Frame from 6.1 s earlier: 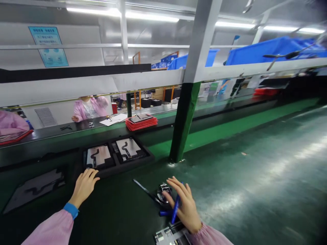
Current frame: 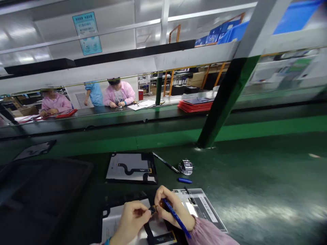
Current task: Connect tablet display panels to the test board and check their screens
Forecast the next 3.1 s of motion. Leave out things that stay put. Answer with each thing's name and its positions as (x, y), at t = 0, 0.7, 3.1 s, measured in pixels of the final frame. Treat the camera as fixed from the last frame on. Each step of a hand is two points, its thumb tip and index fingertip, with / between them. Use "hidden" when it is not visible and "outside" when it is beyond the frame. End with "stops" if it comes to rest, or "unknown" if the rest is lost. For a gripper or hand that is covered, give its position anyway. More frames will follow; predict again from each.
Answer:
blue pen: (176, 218) (175, 221) (196, 211)
tablet display panel: (135, 223) (136, 224) (139, 234)
orange ribbon cable: (156, 208) (156, 211) (155, 192)
left hand: (150, 211)/(150, 220) (149, 217)/(150, 226) (97, 215)/(100, 210)
right hand: (154, 207)/(161, 203) (155, 211)/(159, 207) (186, 195)/(181, 186)

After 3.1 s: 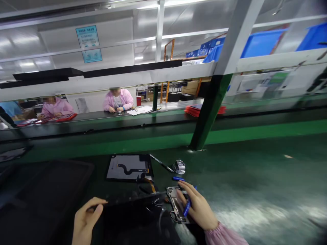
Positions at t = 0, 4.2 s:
blue pen: (188, 205) (235, 209)
tablet display panel: (138, 221) (153, 211)
left hand: (102, 205)/(104, 202) (104, 216)/(107, 216)
right hand: (179, 191)/(175, 183) (191, 174)/(193, 181)

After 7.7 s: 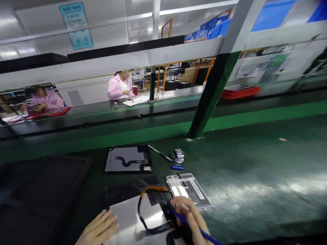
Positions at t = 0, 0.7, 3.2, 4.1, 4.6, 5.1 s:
blue pen: (197, 229) (189, 215) (194, 184) (193, 189) (180, 202) (183, 205)
tablet display panel: (141, 219) (145, 222) (102, 138) stops
orange ribbon cable: (155, 188) (156, 188) (172, 184) (169, 189) (159, 198) (160, 198)
left hand: (99, 228)/(122, 224) (140, 202)/(141, 206) (133, 196)/(130, 181) unknown
right hand: (185, 208)/(175, 207) (167, 201)/(177, 218) (180, 178)/(177, 184) (176, 183)/(175, 188) (160, 194)/(164, 202) (159, 193)/(165, 203)

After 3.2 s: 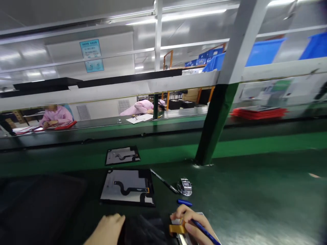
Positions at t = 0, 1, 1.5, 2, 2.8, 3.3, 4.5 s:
blue pen: (205, 233) (205, 241) outside outside outside outside outside
orange ribbon cable: (177, 229) (174, 233) outside outside outside outside hidden
right hand: (187, 222)/(184, 229) (183, 228)/(182, 235) (161, 244)/outside (161, 241)/outside outside outside outside

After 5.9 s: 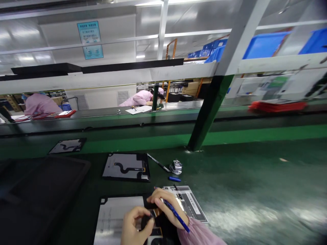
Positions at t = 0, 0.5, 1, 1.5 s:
blue pen: (176, 215) (187, 207) (185, 205) (169, 220)
tablet display panel: (125, 221) (125, 218) (125, 215) (125, 204)
orange ribbon cable: (156, 212) (155, 199) (155, 199) hidden
right hand: (157, 196)/(153, 202) (178, 192)/(174, 187) (174, 191)/(171, 186) (159, 206)/(159, 188)

